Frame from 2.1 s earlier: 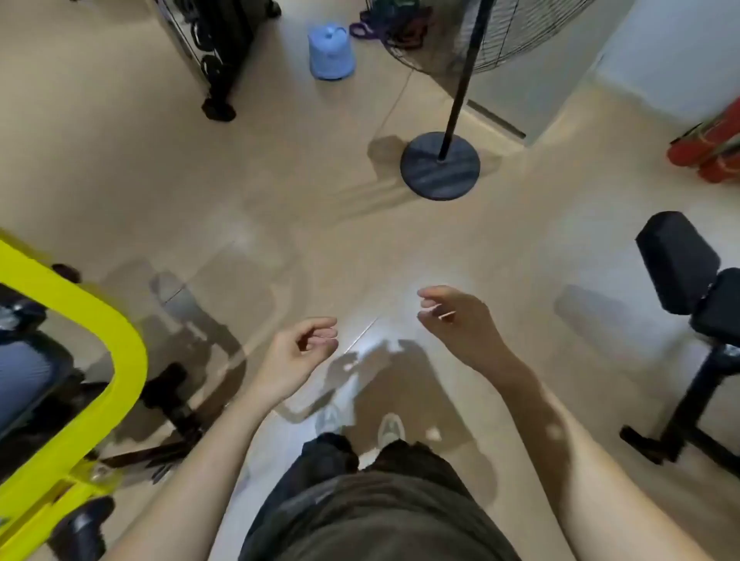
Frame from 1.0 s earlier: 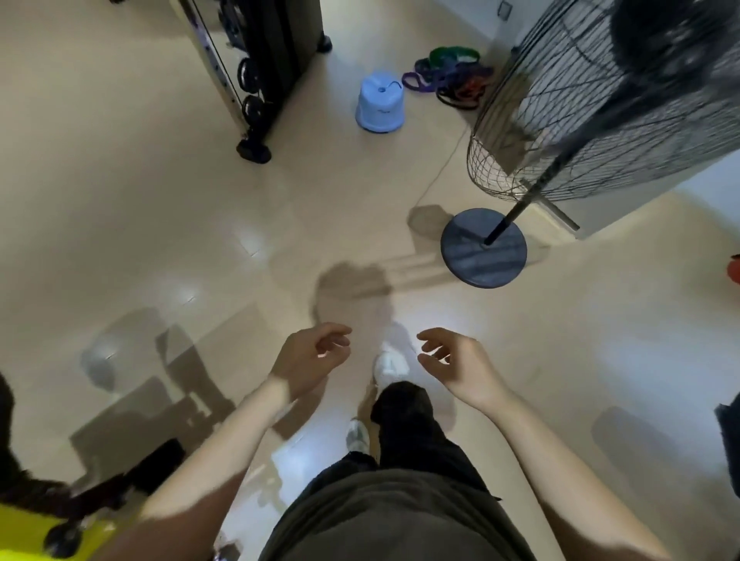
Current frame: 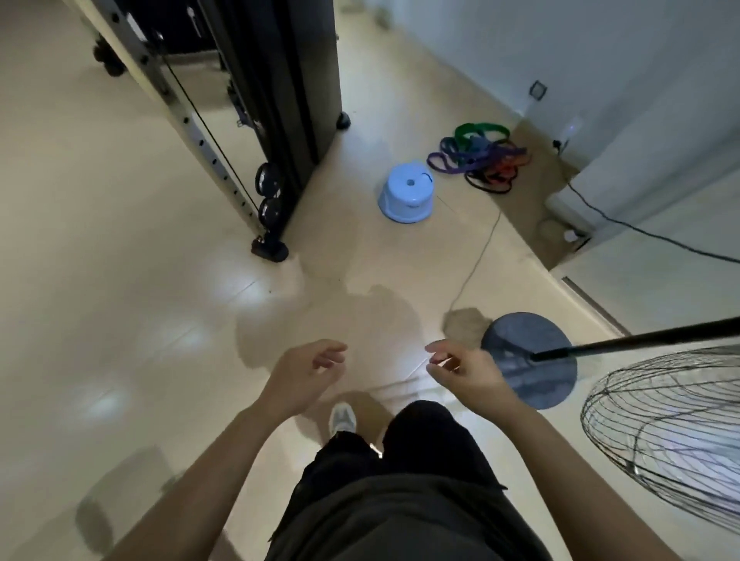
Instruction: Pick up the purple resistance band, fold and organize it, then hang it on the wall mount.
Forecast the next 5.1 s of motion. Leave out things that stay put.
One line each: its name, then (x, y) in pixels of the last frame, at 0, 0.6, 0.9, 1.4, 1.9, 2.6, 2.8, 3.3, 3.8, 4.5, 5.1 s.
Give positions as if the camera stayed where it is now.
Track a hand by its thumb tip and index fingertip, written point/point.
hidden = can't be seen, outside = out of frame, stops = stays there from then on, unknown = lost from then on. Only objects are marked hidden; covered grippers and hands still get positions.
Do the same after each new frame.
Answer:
purple resistance band: (465, 156) (465, 156) (465, 156) (465, 156) (465, 156) (465, 156) (465, 156) (481, 152) (506, 80) outside (513, 60)
left hand: (340, 371)/(347, 352) (394, 170)/(399, 163) (404, 126)/(411, 118) (448, 26)/(455, 25) outside (493, 65)/(492, 72) (484, 115)/(485, 119) (473, 147)/(470, 148) (496, 81)/(500, 75) outside (507, 60)/(506, 60)
right hand: (431, 368)/(427, 354) (455, 179)/(452, 175) (459, 121)/(457, 121) (489, 46)/(488, 45) (544, 8)/(544, 7) (512, 86)/(511, 89) (500, 125)/(501, 127) (490, 147)/(494, 146) (510, 88)/(516, 89) outside (524, 60)/(521, 68)

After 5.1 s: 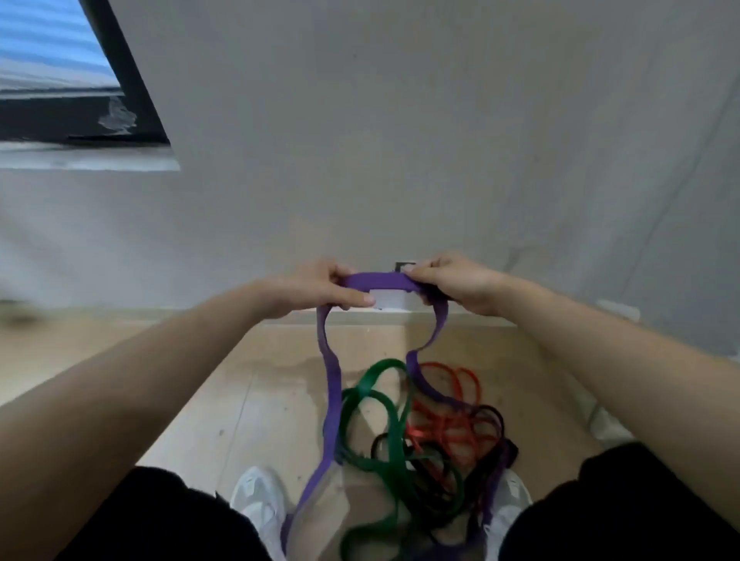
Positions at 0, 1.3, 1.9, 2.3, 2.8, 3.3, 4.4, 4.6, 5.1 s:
purple resistance band: (376, 281) (370, 250) (368, 268) (405, 238) (428, 306) (429, 328) (431, 278) (429, 284) (388, 287)
left hand: (372, 301)/(364, 300) (370, 262)/(363, 256) (322, 170)/(325, 176) (276, 195)/(285, 196) (408, 278)/(406, 211) (422, 271)/(425, 262) (418, 218)/(415, 206) (407, 223)/(407, 217) (401, 244)/(380, 276)
right hand: (406, 269)/(416, 292) (383, 274)/(381, 266) (344, 278)/(348, 274) (388, 253)/(391, 245) (405, 255)/(400, 226) (424, 299)/(420, 275) (427, 198)/(416, 187) (412, 235)/(413, 216) (411, 241)/(410, 271)

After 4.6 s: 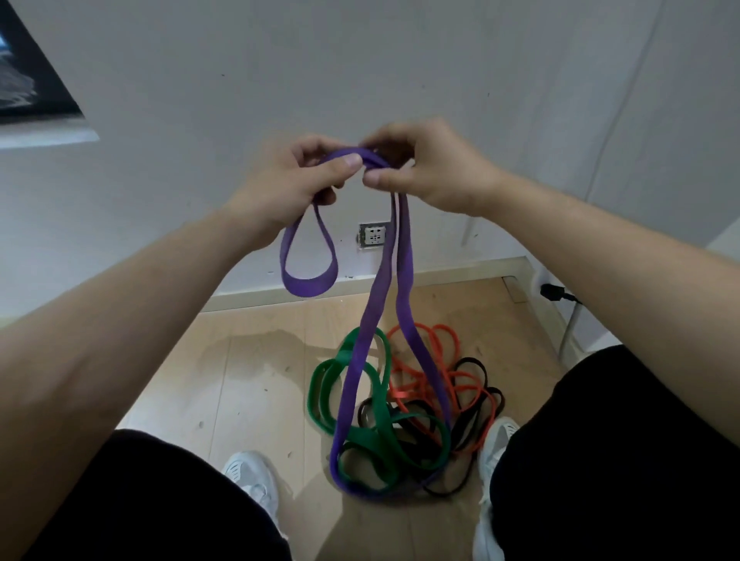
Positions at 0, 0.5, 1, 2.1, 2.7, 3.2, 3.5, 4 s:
purple resistance band: (391, 231) (349, 240) (340, 259) (417, 280) (406, 276) (416, 272) (419, 277) (404, 276)
left hand: (358, 163)/(357, 157) (354, 189)/(338, 228) (339, 175)/(353, 202) (276, 246)/(282, 248) (322, 275)/(324, 271) (290, 158)/(313, 171) (282, 167)/(294, 187) (261, 251)/(277, 240)
right hand: (365, 177)/(364, 159) (365, 186)/(370, 221) (352, 234)/(341, 220) (395, 218)/(413, 207) (405, 210)/(408, 197) (414, 249)/(422, 236) (416, 247)/(423, 233) (401, 227)/(399, 208)

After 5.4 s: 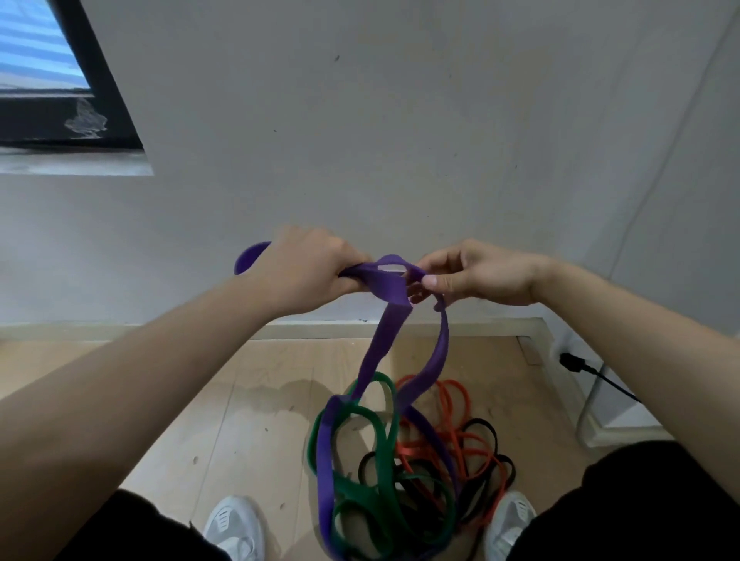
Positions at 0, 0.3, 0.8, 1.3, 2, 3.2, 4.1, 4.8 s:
purple resistance band: (391, 322) (352, 329) (379, 336) (399, 332) (397, 301) (400, 275) (380, 320) (375, 193)
left hand: (373, 274)/(377, 267) (341, 254)/(362, 249) (356, 281)/(362, 249) (371, 275)/(364, 264) (323, 177)/(319, 183) (374, 222)/(365, 217) (407, 253)/(389, 250) (324, 192)/(313, 210)
right hand: (423, 284)/(404, 283) (390, 305)/(374, 301) (372, 314)/(350, 302) (394, 293)/(386, 286) (394, 294)/(393, 282) (385, 295)/(392, 291) (387, 299)/(378, 270) (415, 228)/(411, 211)

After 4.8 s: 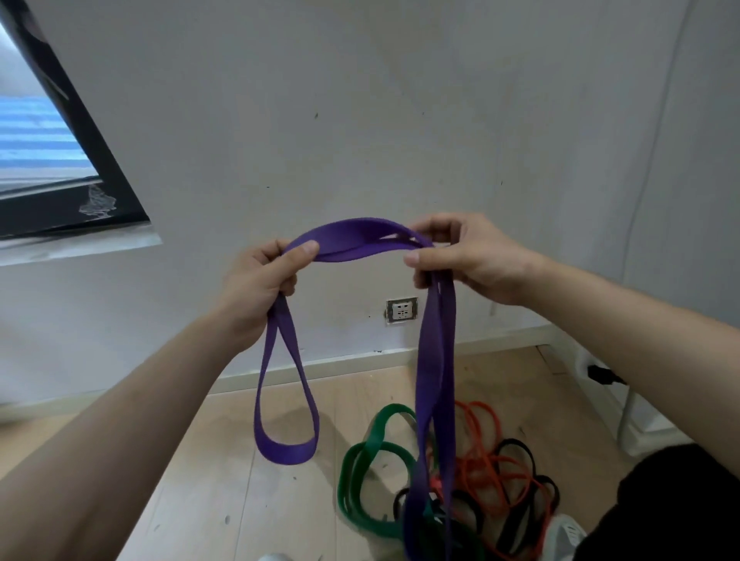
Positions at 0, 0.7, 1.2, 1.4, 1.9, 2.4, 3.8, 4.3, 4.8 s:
purple resistance band: (364, 237) (369, 265) (370, 287) (368, 279) (378, 288) (374, 240) (362, 261) (356, 250) (357, 249)
left hand: (316, 245)/(308, 262) (378, 296)/(366, 278) (365, 319)/(356, 295) (364, 318)/(352, 300) (375, 278)/(368, 260) (341, 266)/(340, 260) (339, 233)/(333, 244) (321, 237)/(321, 249) (315, 276)/(314, 277)
right hand: (407, 264)/(401, 247) (430, 278)/(426, 260) (431, 286)/(419, 290) (431, 267)/(436, 286) (399, 322)/(371, 302) (404, 262)/(402, 233) (350, 313)/(351, 263) (384, 303)/(371, 287) (397, 266)/(388, 237)

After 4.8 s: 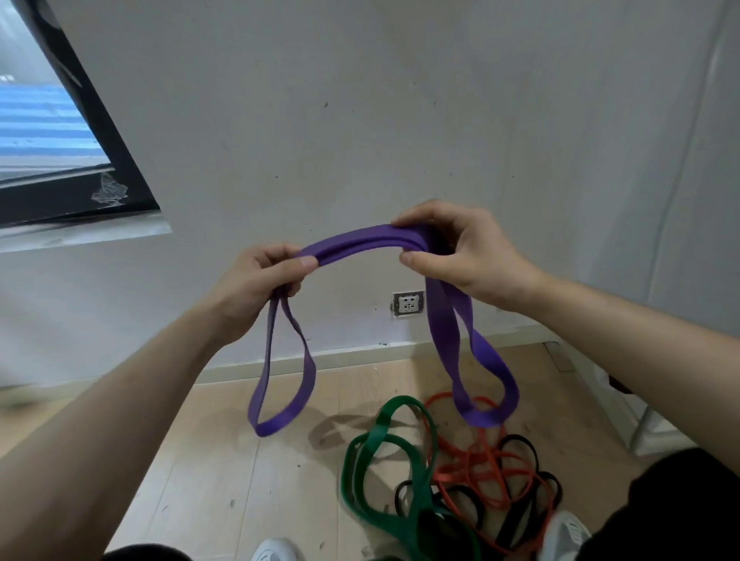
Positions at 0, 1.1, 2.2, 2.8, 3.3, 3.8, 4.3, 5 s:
purple resistance band: (364, 239) (364, 262) (360, 262) (369, 275) (361, 232) (351, 226) (353, 265) (345, 275)
left hand: (322, 265)/(321, 267) (363, 282)/(365, 248) (341, 269)/(347, 248) (392, 287)/(390, 264) (361, 239)/(358, 224) (333, 228)/(337, 221) (355, 296)/(354, 275) (354, 225)/(347, 217)
right hand: (404, 257)/(396, 228) (388, 299)/(384, 275) (398, 320)/(382, 261) (395, 291)/(383, 260) (391, 318)/(379, 297) (387, 299)/(377, 269) (410, 271)/(403, 237) (422, 344)/(416, 323)

